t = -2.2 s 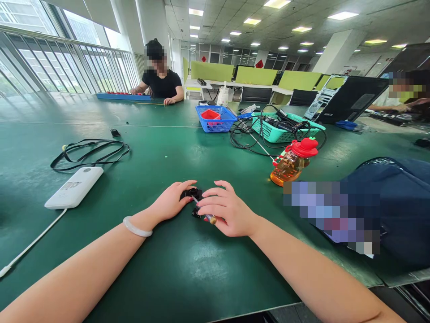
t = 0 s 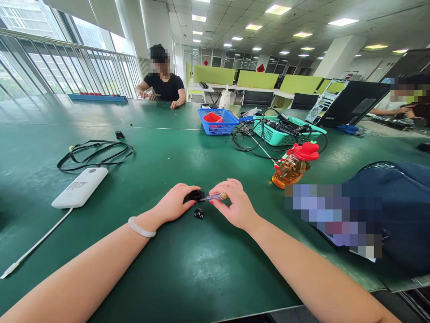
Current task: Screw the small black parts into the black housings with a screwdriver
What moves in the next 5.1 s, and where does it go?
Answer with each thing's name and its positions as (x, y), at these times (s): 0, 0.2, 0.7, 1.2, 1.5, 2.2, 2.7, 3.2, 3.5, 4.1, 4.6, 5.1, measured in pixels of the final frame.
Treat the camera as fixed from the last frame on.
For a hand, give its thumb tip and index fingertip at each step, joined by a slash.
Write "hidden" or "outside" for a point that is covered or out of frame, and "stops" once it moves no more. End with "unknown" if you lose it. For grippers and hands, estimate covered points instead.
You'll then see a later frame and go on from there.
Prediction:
clear-handled screwdriver: (214, 197) (213, 199) (212, 195) (215, 195) (212, 197) (214, 198) (219, 189) (218, 188) (218, 189) (215, 194) (217, 194) (216, 199)
right hand: (211, 199)/(209, 196) (208, 202)/(211, 199) (215, 196)/(213, 191) (222, 195)/(213, 188) (218, 198)/(212, 193) (221, 197)/(214, 193) (221, 187)/(219, 183) (222, 186)/(220, 182) (223, 188)/(218, 183) (219, 194)/(212, 188) (220, 192)/(213, 187) (218, 199)/(211, 196)

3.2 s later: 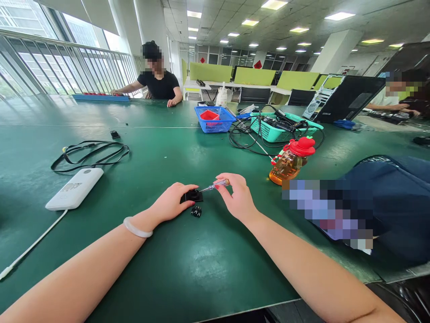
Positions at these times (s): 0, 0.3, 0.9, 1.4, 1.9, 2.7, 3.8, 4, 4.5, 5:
clear-handled screwdriver: (214, 186) (214, 187) (211, 192) (212, 191) (211, 197) (209, 193) (213, 188) (214, 187) (222, 183) (223, 181)
small black cover piece: hidden hidden hidden hidden hidden (185, 194) (182, 180) (179, 185) hidden hidden
right hand: (218, 184)/(216, 180) (219, 186)/(214, 181) (215, 192)/(208, 186) (216, 190)/(209, 185) (213, 197)/(207, 194) (212, 194)/(207, 193) (217, 191)/(211, 190) (217, 190)/(211, 188) (226, 182)/(223, 181) (229, 178)/(225, 178)

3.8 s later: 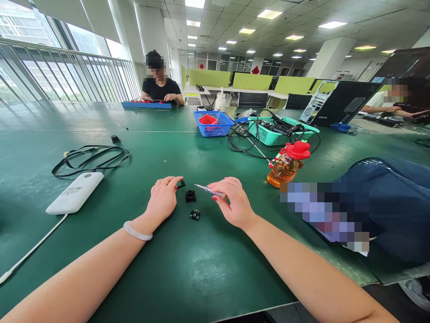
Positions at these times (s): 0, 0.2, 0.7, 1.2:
clear-handled screwdriver: (211, 191) (212, 190) (220, 186) (221, 184)
left hand: (175, 187)/(183, 178) (174, 190)/(178, 185) (196, 206)/(198, 190) (196, 222)/(195, 216)
right hand: (215, 194)/(209, 193) (215, 193)/(209, 191) (224, 185)/(221, 184) (227, 181)/(223, 181)

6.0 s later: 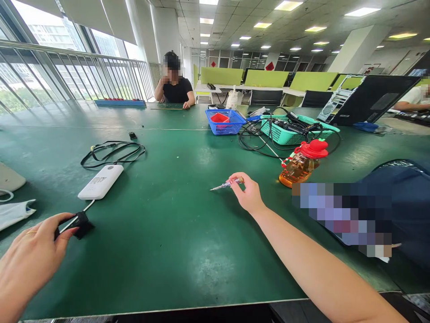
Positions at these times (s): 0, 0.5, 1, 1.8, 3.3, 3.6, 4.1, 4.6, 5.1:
clear-handled screwdriver: (226, 185) (226, 184) (225, 185) (220, 193) (217, 192) (217, 194) (214, 204) (215, 204) (214, 200)
right hand: (231, 180)/(230, 180) (230, 180)/(229, 180) (229, 182)/(227, 182) (221, 194)/(216, 194) (219, 196)/(216, 196) (219, 199)/(216, 199) (219, 212)/(212, 213) (219, 210)/(214, 214) (221, 205)/(214, 207)

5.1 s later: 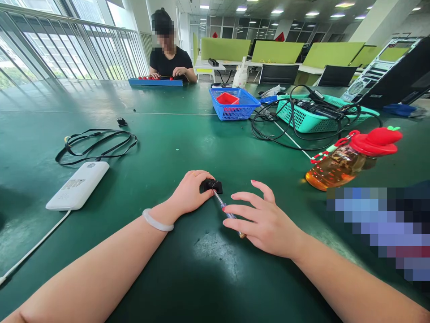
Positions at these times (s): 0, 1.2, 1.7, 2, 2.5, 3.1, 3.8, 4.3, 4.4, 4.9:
clear-handled screwdriver: (228, 214) (231, 210) (232, 211) (234, 208) (232, 209) (234, 206) (231, 211) (234, 210) stops
right hand: (237, 221)/(228, 225) (244, 215)/(230, 219) (241, 215)/(230, 217) (240, 210)/(228, 209) (233, 215)/(234, 211) (233, 210)/(235, 207) (238, 214)/(230, 215) (238, 211)/(233, 213) (238, 210)/(233, 213) (237, 209)/(237, 211)

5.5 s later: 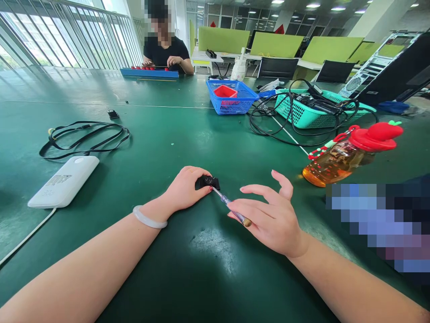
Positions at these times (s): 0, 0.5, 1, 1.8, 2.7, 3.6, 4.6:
clear-handled screwdriver: (231, 206) (232, 204) (233, 203) (235, 203) (246, 182) (242, 192) (234, 203)
right hand: (232, 206)/(231, 209) (233, 205)/(232, 207) (234, 204)/(236, 207) (235, 204)/(237, 207) (250, 184)/(250, 181) (242, 194)/(241, 194) (234, 204)/(234, 206)

